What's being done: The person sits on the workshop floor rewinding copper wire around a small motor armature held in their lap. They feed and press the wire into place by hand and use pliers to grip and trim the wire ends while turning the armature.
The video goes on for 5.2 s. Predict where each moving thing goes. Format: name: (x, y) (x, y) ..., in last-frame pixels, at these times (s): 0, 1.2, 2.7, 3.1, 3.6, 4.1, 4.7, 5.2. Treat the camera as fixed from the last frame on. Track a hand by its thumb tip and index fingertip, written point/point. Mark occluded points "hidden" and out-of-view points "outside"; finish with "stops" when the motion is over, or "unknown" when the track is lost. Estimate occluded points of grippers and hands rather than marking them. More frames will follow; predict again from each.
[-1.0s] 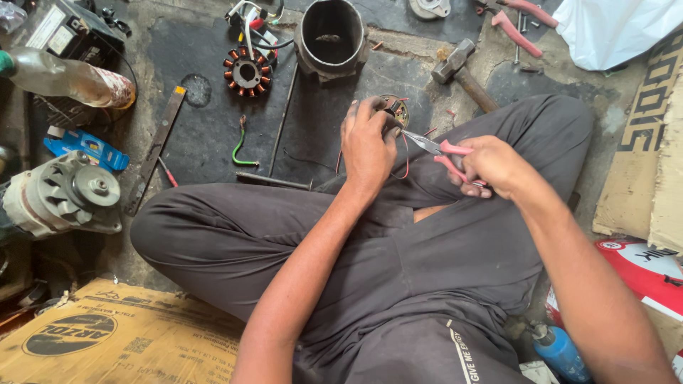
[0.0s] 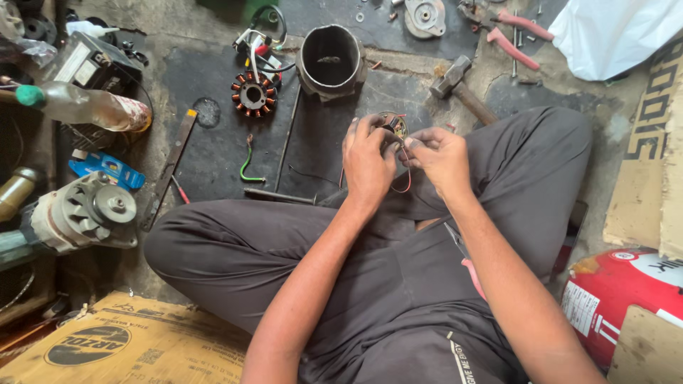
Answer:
left hand: (395, 146)/(391, 139) (392, 142)/(389, 134) (396, 144)/(393, 138) (395, 145)/(391, 138) (362, 141)/(362, 111) (386, 159)/(372, 140) (383, 153)/(373, 145) (388, 153)/(376, 138)
right hand: (409, 141)/(409, 139) (408, 135)/(410, 137) (409, 140)/(409, 136) (408, 139)/(411, 135) (391, 163)/(412, 118) (413, 154)/(409, 110) (397, 155)/(382, 135) (400, 159)/(388, 136)

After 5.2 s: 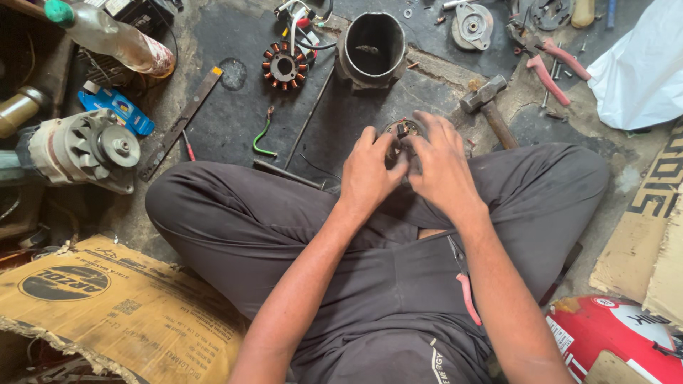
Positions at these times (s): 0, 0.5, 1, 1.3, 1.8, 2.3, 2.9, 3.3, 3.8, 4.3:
left hand: (403, 157)/(393, 140) (400, 158)/(399, 145) (401, 167)/(404, 143) (403, 168)/(403, 143) (403, 163)/(399, 144) (402, 145)/(395, 139) (407, 150)/(404, 142) (402, 167)/(407, 145) (404, 159)/(405, 143) (404, 145)/(404, 138)

